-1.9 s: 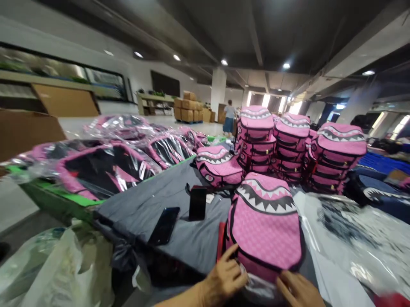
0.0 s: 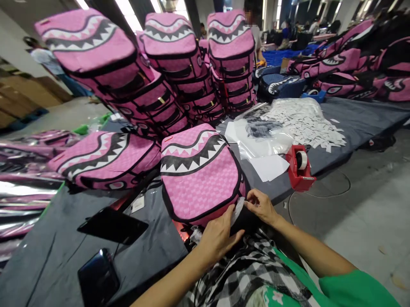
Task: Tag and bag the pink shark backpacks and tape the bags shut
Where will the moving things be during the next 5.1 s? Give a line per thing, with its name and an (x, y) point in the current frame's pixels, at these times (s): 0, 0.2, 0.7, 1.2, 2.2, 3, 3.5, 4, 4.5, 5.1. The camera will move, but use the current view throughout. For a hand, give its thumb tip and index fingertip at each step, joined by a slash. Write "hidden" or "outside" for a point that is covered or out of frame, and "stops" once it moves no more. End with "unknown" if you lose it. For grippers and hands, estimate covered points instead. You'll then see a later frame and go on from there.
translucent white wrapping sheet: (236, 213) (234, 210) (235, 213) (234, 210) (239, 219) (243, 210) (221, 231) (223, 221) (224, 223) (240, 217)
left hand: (243, 225)/(238, 205) (230, 217)/(233, 213) (232, 213)/(235, 209) (230, 211)/(232, 213) (244, 226)/(248, 223) (246, 225)/(248, 218) (235, 237)/(239, 230) (204, 228)/(213, 224) (214, 231)/(215, 224) (234, 223)/(232, 231)
right hand: (245, 202)/(249, 201) (241, 212)/(242, 201) (240, 200)/(237, 200) (239, 215)/(232, 210) (238, 200)/(234, 204) (243, 194)/(245, 202) (233, 224)/(232, 224) (235, 220)/(236, 216) (231, 214)/(231, 213) (242, 221)/(240, 209)

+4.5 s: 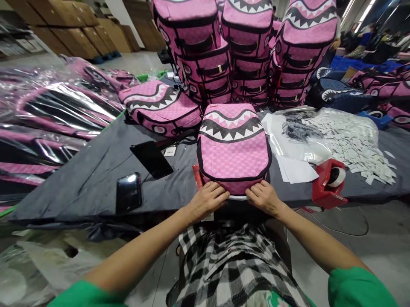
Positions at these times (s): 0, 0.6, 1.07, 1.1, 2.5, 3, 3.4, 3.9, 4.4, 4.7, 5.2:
pink shark backpack: (233, 151) (240, 151) (240, 151) (241, 152) (236, 153) (238, 153) (240, 153) (238, 150) stops
translucent white wrapping sheet: (238, 198) (254, 200) (253, 201) (254, 200) (263, 200) (265, 197) (261, 195) (259, 190) stops
piece of clear tape: hidden hidden hidden hidden hidden hidden hidden hidden (347, 191) (341, 190) (334, 205)
left hand: (228, 200)/(230, 194) (247, 202)/(242, 208) (252, 204)/(251, 202) (256, 206)/(253, 201) (256, 210)/(256, 214) (266, 201)/(258, 211) (259, 203)/(261, 200) (260, 199)/(259, 196) (258, 199)/(253, 202) (252, 197)/(249, 202) (258, 197)/(250, 206)
right hand: (246, 194)/(246, 193) (254, 205)/(256, 193) (250, 202)/(255, 195) (251, 202)/(255, 195) (266, 188)/(269, 188) (265, 184)/(272, 185) (261, 180)/(266, 180) (264, 177)/(268, 184) (343, 192)/(339, 194) (337, 187)/(333, 196) (332, 198)/(329, 212)

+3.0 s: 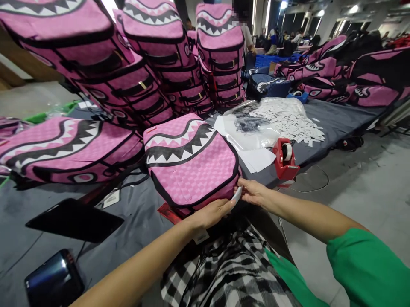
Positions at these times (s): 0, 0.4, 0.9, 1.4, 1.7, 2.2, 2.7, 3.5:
pink shark backpack: (192, 166) (200, 165) (198, 163) (194, 165) (190, 164) (192, 164) (200, 163) (199, 162)
translucent white wrapping sheet: (236, 196) (233, 196) (230, 192) (229, 191) (231, 189) (230, 190) (226, 196) (230, 189)
piece of clear tape: hidden hidden hidden (296, 159) (293, 159) (292, 174) (231, 205) (229, 201)
left hand: (236, 201)/(235, 213) (232, 205)/(234, 201) (231, 201)/(232, 198) (229, 201)/(228, 207) (224, 202)/(224, 208) (228, 200)/(225, 212) (235, 213)/(226, 207) (230, 201)/(232, 203)
right hand: (233, 184)/(239, 182) (228, 181)/(232, 179) (230, 177)/(235, 182) (294, 161)/(292, 164) (290, 158)/(291, 167) (288, 169)/(291, 181) (232, 200)/(231, 205) (225, 201)/(227, 202)

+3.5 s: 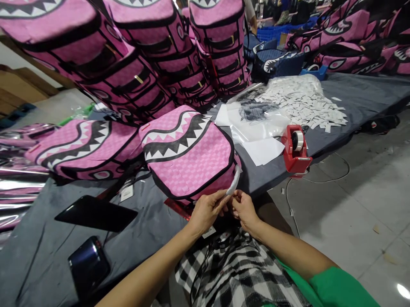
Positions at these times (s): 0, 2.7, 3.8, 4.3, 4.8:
pink shark backpack: (190, 159) (167, 172) (162, 172) stops
translucent white wrapping sheet: (232, 185) (172, 227) stops
translucent white wrapping sheet: hidden hidden (257, 152) (250, 197) (229, 213)
left hand: (231, 198)/(234, 199) (184, 230)/(173, 217) (206, 202)/(195, 190) (245, 195)/(248, 196) (223, 216)/(234, 215)
right hand: (226, 198)/(230, 198) (210, 182)/(206, 167) (255, 146)/(257, 150) (250, 188)/(252, 189) (224, 204)/(232, 201)

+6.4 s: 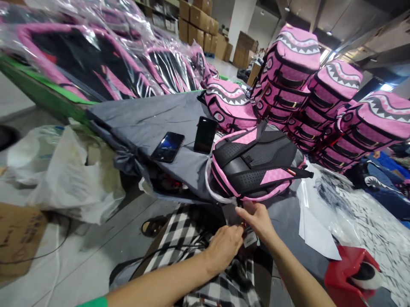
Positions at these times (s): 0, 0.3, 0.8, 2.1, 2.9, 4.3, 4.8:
translucent white wrapping sheet: (232, 213) (233, 212) (237, 212) (241, 212) (233, 210) (243, 226) (245, 230)
left hand: (241, 235)/(244, 241) (234, 215)/(226, 210) (232, 203)/(232, 202) (239, 201)/(236, 202) (239, 201)/(236, 207) (245, 209)/(238, 207) (245, 214)/(239, 212)
right hand: (239, 205)/(248, 215) (240, 206)/(244, 213) (251, 204)/(245, 206) (239, 211)/(240, 205) (232, 210)/(233, 211) (262, 218)/(261, 215) (379, 305)/outside

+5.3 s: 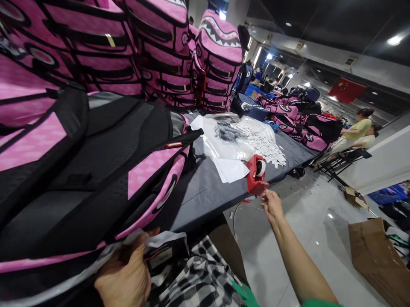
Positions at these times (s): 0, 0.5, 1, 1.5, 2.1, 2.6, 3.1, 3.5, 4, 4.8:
pink shark backpack: (96, 179) (96, 179) (96, 179) (96, 179) (96, 179) (105, 167) (164, 195) (158, 185) (152, 186) (159, 184)
translucent white wrapping sheet: (163, 240) (139, 249) (135, 246) (149, 248) (145, 247) (155, 243) hidden hidden hidden hidden
piece of clear tape: (264, 188) (129, 245) (130, 240) hidden hidden hidden hidden hidden hidden hidden
left hand: (144, 231)/(144, 234) (142, 233)/(136, 235) (139, 238)/(134, 236) (126, 238)/(127, 231) (129, 235)/(124, 229) (135, 235)/(131, 225) outside (2, 94)/outside outside (154, 117)/(151, 107)
right hand: (262, 183)/(266, 191) (133, 242)/(139, 246) (133, 231)/(139, 236) (150, 224)/(143, 232) (145, 233)/(140, 236) (138, 233)/(152, 229) (226, 208)/(220, 198) (174, 169)/(171, 170) (49, 125)/(19, 123) (197, 122)/(201, 129)

